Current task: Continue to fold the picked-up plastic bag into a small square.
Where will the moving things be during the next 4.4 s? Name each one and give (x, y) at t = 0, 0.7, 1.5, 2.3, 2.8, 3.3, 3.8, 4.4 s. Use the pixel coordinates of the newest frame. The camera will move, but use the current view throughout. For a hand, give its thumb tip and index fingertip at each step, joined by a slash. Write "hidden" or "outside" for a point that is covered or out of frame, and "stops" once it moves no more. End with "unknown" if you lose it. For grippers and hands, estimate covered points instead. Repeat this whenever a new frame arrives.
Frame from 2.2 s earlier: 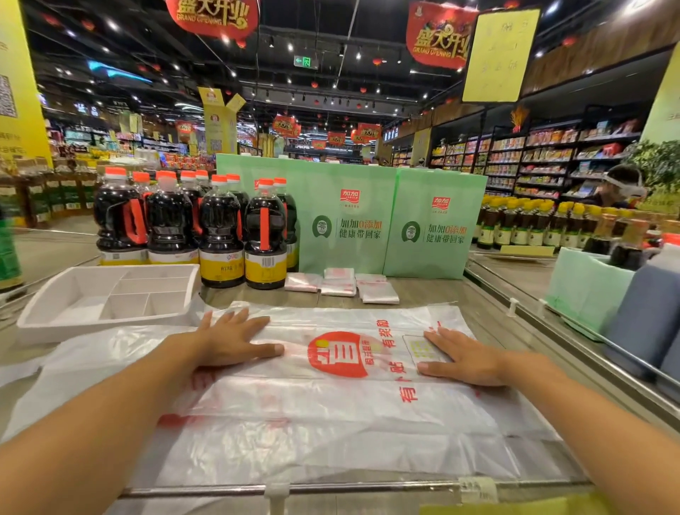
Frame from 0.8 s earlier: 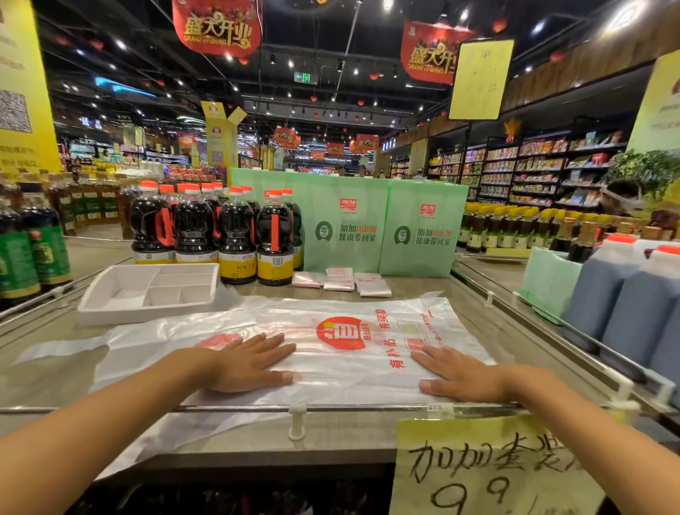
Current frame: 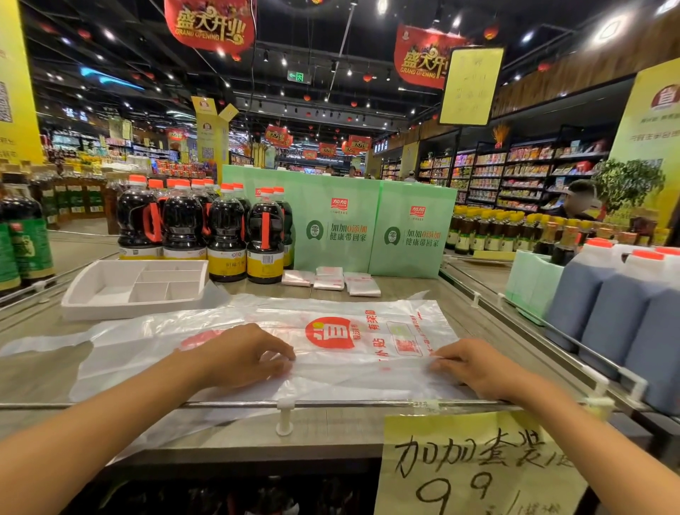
white plastic bag with red logo: (324, 342) (333, 340) (325, 336) (329, 336) stops
left hand: (289, 367)/(298, 358) (251, 332)/(260, 336) (219, 330)/(236, 319) (309, 331)/(310, 336) (315, 339)/(313, 330) (313, 330)/(316, 327) (314, 342)/(320, 327) (288, 341)/(294, 323)
right hand: (430, 365)/(427, 372) (459, 351)/(457, 351) (459, 354)/(451, 330) (379, 360)/(384, 345) (385, 344)/(396, 348) (378, 353)/(371, 335) (373, 343)/(368, 329) (416, 347)/(417, 330)

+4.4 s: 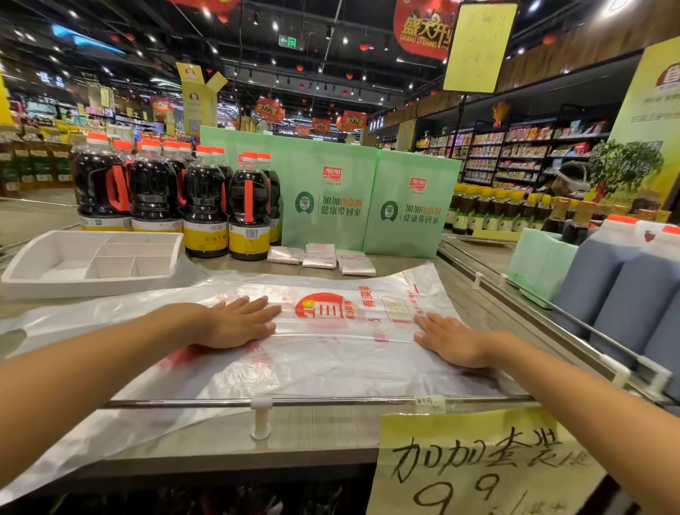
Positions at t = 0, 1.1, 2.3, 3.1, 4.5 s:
left hand: (271, 325)/(279, 304) (280, 326)/(290, 308) (280, 318)/(289, 303) (315, 310)/(314, 301) (271, 320)/(279, 300)
right hand: (415, 332)/(416, 313) (425, 321)/(418, 309) (421, 311)/(423, 304) (388, 314)/(381, 305) (406, 319)/(407, 302)

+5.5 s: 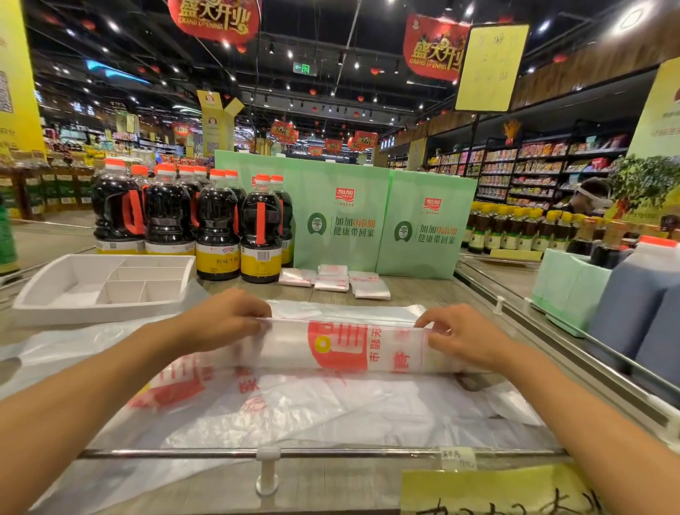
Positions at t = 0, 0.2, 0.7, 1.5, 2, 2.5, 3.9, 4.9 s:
white plastic bag with red logo: (331, 346) (329, 344) (322, 340) (341, 344) (346, 345) (337, 342) (325, 342) (358, 345)
left hand: (262, 326)/(248, 332) (262, 325)/(243, 334) (253, 319)/(250, 326) (322, 339)/(327, 325) (330, 342)/(330, 332) (317, 344)/(327, 326) (265, 345)/(271, 323) (273, 345)/(284, 323)
right hand: (429, 338)/(417, 332) (431, 342)/(425, 332) (419, 340)/(423, 343) (409, 336)/(414, 334) (393, 325)/(396, 317) (355, 345)/(351, 327) (427, 351)/(430, 331) (474, 348)/(473, 330)

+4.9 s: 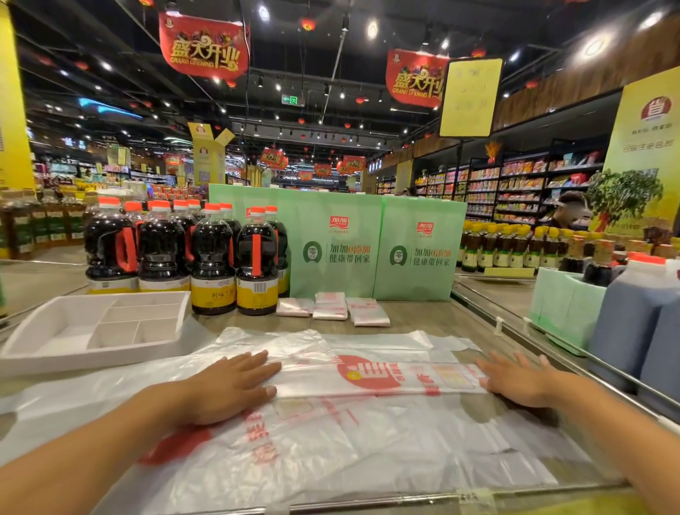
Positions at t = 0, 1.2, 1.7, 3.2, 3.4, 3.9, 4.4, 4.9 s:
white plastic bag with red logo: (361, 377) (340, 375) (348, 375) (347, 373) (345, 374) (350, 371) (357, 369) (366, 356)
left hand: (275, 385)/(284, 359) (249, 386)/(261, 351) (225, 363)/(233, 352) (300, 381)/(311, 360) (302, 383)/(312, 360) (302, 390)/(308, 362) (299, 385)/(307, 366) (286, 379)/(310, 360)
right hand: (478, 374)/(475, 354) (345, 384)/(341, 357) (350, 377)/(352, 352) (347, 379)/(350, 356) (347, 380)/(351, 355) (371, 392)/(364, 357) (408, 382)/(383, 356) (427, 352)/(405, 346)

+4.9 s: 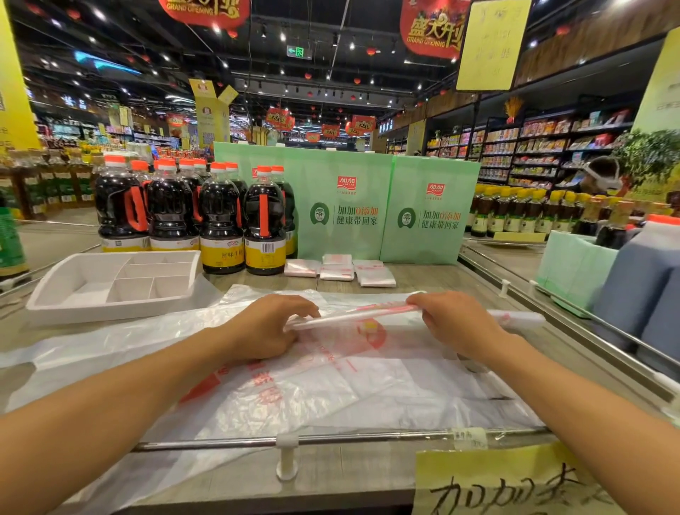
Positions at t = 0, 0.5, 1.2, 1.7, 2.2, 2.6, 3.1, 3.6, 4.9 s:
white plastic bag with red logo: (372, 313) (385, 274) (361, 330) (365, 335) (366, 332) (365, 330) (365, 330) (365, 326) (368, 319)
left hand: (295, 333)/(317, 316) (314, 292)/(328, 286) (356, 388)/(372, 378) (346, 395)/(376, 375) (347, 374)/(366, 364) (342, 384)/(352, 364) (337, 408)/(355, 363) (342, 394)/(353, 359) (353, 341)/(349, 304)
right hand: (431, 310)/(410, 304) (437, 268)/(425, 255) (367, 310)/(348, 292) (391, 318)/(353, 299) (388, 317)/(363, 300) (404, 356)/(370, 328) (391, 409)/(374, 348) (387, 377)/(387, 377) (392, 344)/(413, 363)

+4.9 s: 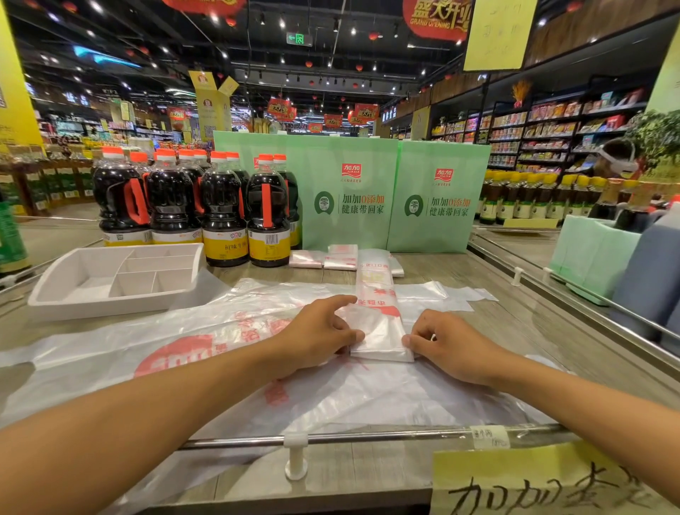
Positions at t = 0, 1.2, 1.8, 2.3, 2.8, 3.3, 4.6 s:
white plastic bag with red logo: (377, 310) (384, 315) (387, 317) (381, 322) (383, 325) stops
left hand: (362, 333)/(357, 295) (367, 355)/(370, 322) (370, 371)/(374, 334) (372, 337)/(374, 327) (373, 342)/(374, 314) (372, 356)/(373, 322) (371, 339)/(377, 291)
right hand: (403, 335)/(425, 355) (409, 352)/(396, 324) (407, 370)/(395, 337) (410, 337)/(399, 303) (402, 343)/(394, 315) (409, 359)/(396, 329) (412, 331)/(401, 292)

